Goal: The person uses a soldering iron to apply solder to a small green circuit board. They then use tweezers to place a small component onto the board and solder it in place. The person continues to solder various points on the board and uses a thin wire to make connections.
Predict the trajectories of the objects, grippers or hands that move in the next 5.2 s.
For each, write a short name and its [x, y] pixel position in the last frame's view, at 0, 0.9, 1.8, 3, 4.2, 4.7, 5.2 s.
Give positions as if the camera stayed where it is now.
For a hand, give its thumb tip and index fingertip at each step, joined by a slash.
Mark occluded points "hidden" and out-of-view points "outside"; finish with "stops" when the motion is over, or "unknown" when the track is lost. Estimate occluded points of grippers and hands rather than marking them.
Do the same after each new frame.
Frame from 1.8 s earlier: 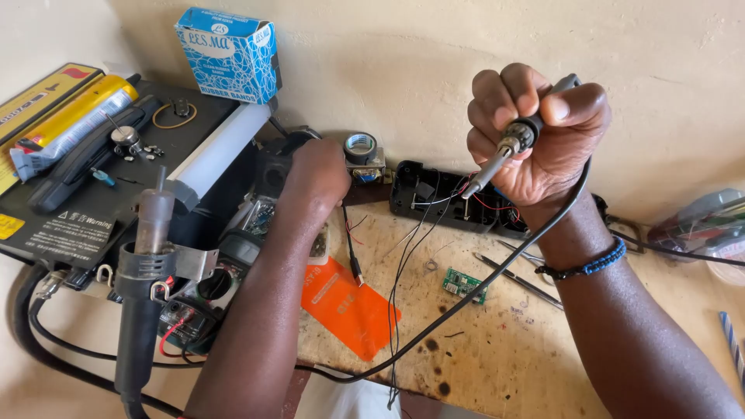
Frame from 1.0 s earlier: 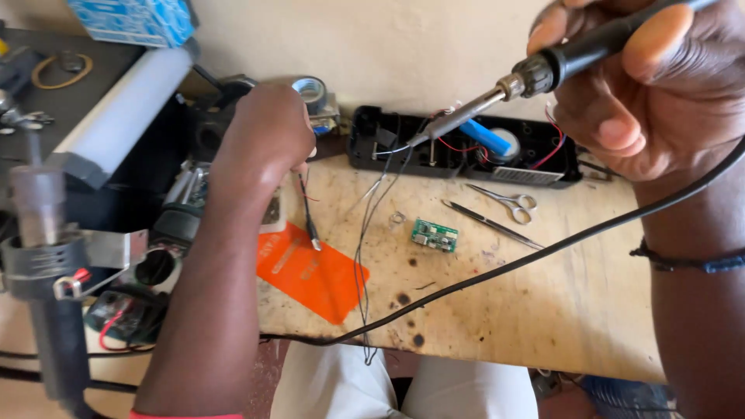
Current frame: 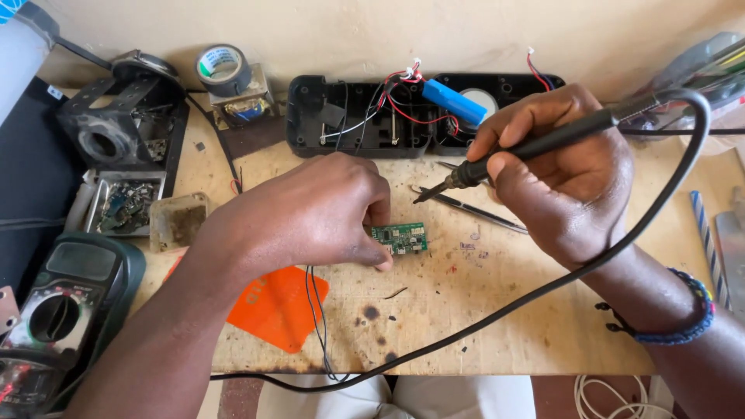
black soldering iron: [530, 149] [524, 158] [511, 165] [509, 167] [505, 169] [517, 169] [507, 215]
right hand: [495, 157]/[515, 140] [492, 165]/[517, 144] [467, 183]/[479, 165] [462, 184]/[476, 168] [462, 184]/[473, 168] [473, 183]/[495, 163] [469, 230]/[480, 209]

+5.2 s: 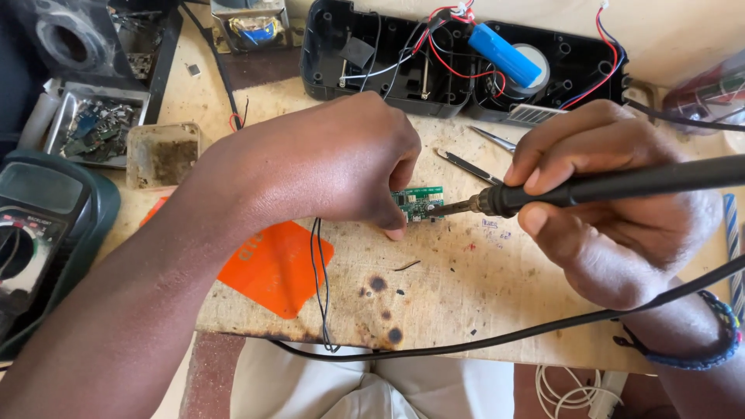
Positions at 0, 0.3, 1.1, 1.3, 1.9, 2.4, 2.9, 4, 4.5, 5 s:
black soldering iron: [582, 191] [575, 187] [566, 184] [563, 184] [561, 185] [552, 174] [544, 193] [554, 231] [547, 246] [543, 268]
left hand: [390, 236]/[376, 205] [389, 237]/[377, 202] [387, 239]/[376, 202] [387, 239]/[378, 203] [387, 239]/[378, 203] [388, 239]/[379, 201] [391, 243]/[379, 201] [394, 244]/[376, 204] [392, 244]/[365, 206] [391, 245]/[352, 207]
right hand: [531, 204]/[544, 180] [518, 196]/[543, 176] [509, 192]/[535, 170] [508, 192]/[534, 170] [502, 194]/[526, 168] [486, 181]/[516, 156] [487, 207]/[500, 180] [505, 227]/[498, 244] [508, 243]/[499, 272] [515, 274]/[503, 297]

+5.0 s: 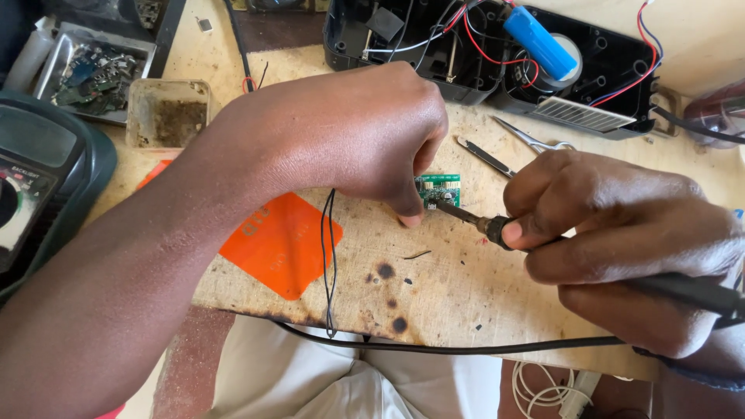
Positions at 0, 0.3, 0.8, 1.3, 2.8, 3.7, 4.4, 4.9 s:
black soldering iron: [582, 265] [576, 284] [598, 246] [597, 247] [589, 259] [591, 231] [589, 257] [639, 200]
left hand: [408, 231]/[374, 187] [408, 228]/[373, 185] [406, 230]/[373, 189] [406, 231]/[374, 185] [408, 231]/[377, 190] [406, 229]/[398, 185] [409, 231]/[383, 188] [405, 227]/[391, 189]
right hand: [552, 270]/[533, 292] [518, 278]/[536, 305] [575, 251]/[552, 277] [576, 253]/[544, 280] [568, 273]/[544, 292] [563, 252]/[542, 264] [553, 272]/[545, 292] [602, 217]/[615, 221]

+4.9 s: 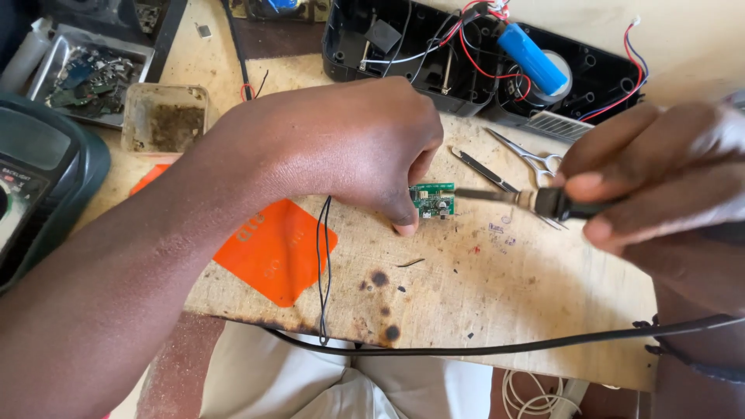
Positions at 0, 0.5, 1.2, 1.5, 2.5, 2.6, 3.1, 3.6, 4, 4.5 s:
black soldering iron: [623, 213] [675, 61] outside [37, 1] stops
small green circuit board: [427, 201] [432, 215] [436, 206] [436, 206] [431, 214] stops
metal tweezers: [505, 186] [505, 186] hidden hidden [522, 200] [542, 189] outside [328, 26] [448, 3] outside
small square plastic flux container: [164, 119] [164, 119] [164, 119] [164, 119] [164, 119] [164, 119] [164, 119] [164, 119] [197, 126] outside
left hand: [399, 235]/[386, 198] [434, 236]/[423, 202] [383, 178]/[379, 132] [415, 174]/[397, 145] [448, 209]/[438, 193] [434, 214]/[430, 208] [427, 240]/[429, 212] outside outside outside
right hand: [588, 228]/[601, 232] [687, 71]/[676, 42] outside outside [536, 209]/[551, 209] [549, 199]/[560, 194] outside [322, 26]/[263, 19] [180, 175]/[170, 66] [497, 14]/outside

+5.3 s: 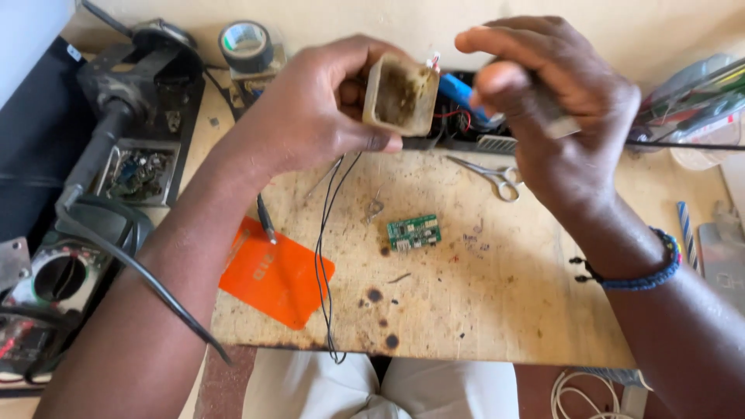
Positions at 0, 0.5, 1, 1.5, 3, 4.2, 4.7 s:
small green circuit board: [413, 232] [413, 232] [413, 232] [413, 232] [413, 232] [415, 234] [415, 213]
metal tweezers: [538, 99] [528, 78] [477, 124] [481, 116] [481, 67] [501, 157] [493, 186]
small square plastic flux container: [402, 95] [399, 106] [399, 111] [399, 109] [417, 59] [202, 165] [202, 165]
left hand: [402, 152]/[416, 79] [393, 158]/[416, 84] [389, 151]/[417, 89] [396, 157]/[416, 88] [414, 191]/[427, 132] [397, 266]/[395, 234] [397, 241]/[385, 222]
right hand: [486, 77]/[472, 38] [465, 91]/[480, 87] [434, 108]/[437, 116] [429, 109]/[438, 107] [412, 120]/outside [453, 194]/[467, 177] [445, 217]/[464, 214]

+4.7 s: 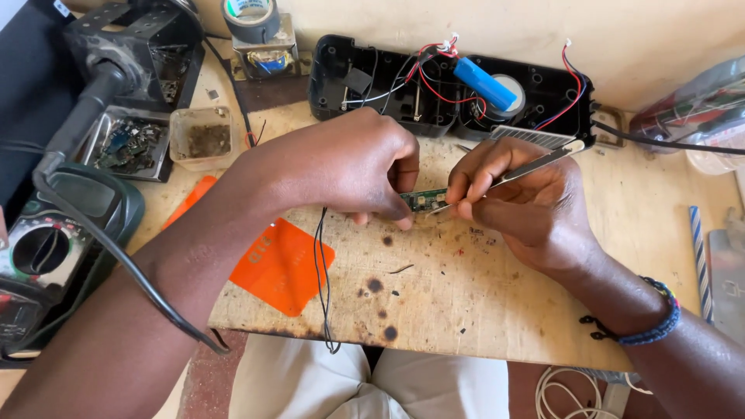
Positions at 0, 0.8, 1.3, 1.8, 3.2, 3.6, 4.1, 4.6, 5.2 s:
small green circuit board: [424, 201] [421, 187] [420, 188] [421, 190] [418, 193] [416, 190] stops
metal tweezers: [510, 176] [517, 184] [512, 185] [519, 180] [510, 212] [504, 221] [506, 217] [509, 217] [512, 221]
left hand: [405, 229]/[393, 209] [397, 180]/[408, 187] [399, 178]/[404, 186] [402, 181]/[404, 185] [410, 185]/[404, 189] [398, 178]/[403, 184] [393, 173]/[402, 182] [390, 170]/[401, 182] [395, 174]/[402, 180]
right hand: [456, 206]/[478, 204] [460, 194]/[479, 198] [455, 193]/[475, 201] [460, 191]/[482, 194] [457, 203]/[466, 223] [451, 206]/[460, 227] [453, 203]/[461, 225] [451, 207]/[461, 229] [455, 212]/[461, 227]

